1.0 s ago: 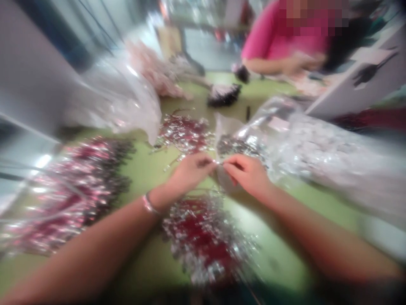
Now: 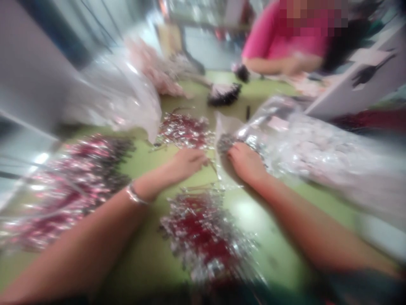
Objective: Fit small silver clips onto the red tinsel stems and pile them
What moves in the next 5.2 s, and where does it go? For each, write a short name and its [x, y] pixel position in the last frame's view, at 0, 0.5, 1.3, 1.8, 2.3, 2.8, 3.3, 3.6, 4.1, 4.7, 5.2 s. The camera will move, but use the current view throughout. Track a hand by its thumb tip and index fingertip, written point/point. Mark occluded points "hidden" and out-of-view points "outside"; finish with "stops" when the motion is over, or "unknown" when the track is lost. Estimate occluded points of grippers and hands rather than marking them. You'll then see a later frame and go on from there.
red tinsel stem: [207, 158] [211, 165] [210, 181] hidden hidden hidden hidden hidden hidden hidden hidden
small silver clip: hidden [220, 164] [214, 182] hidden hidden hidden hidden hidden hidden hidden hidden
red tinsel stem: hidden hidden hidden hidden hidden [202, 150] [209, 162] [209, 162] [213, 173] [212, 178] hidden
small silver clip: hidden hidden hidden hidden hidden hidden [220, 161] [220, 161] [221, 172] [219, 177] hidden
left hand: [207, 161]/[204, 170] [213, 164]/[208, 175] [211, 167]/[205, 173] [204, 162]/[201, 158] [205, 157]/[205, 163] [201, 154]/[205, 153] [216, 164]/[215, 168] [213, 163]/[213, 168] [211, 172]/[215, 174] [210, 177]/[217, 180] [204, 178]/[203, 185]
right hand: [230, 155]/[229, 157] [223, 165]/[221, 168] [217, 186]/[216, 190] [234, 156]/[233, 163] [230, 157]/[228, 161] [228, 160]/[228, 163] [226, 162]/[220, 163] [225, 163]/[221, 165] [226, 174]/[229, 182] [223, 178]/[227, 188] [245, 163]/[241, 160]

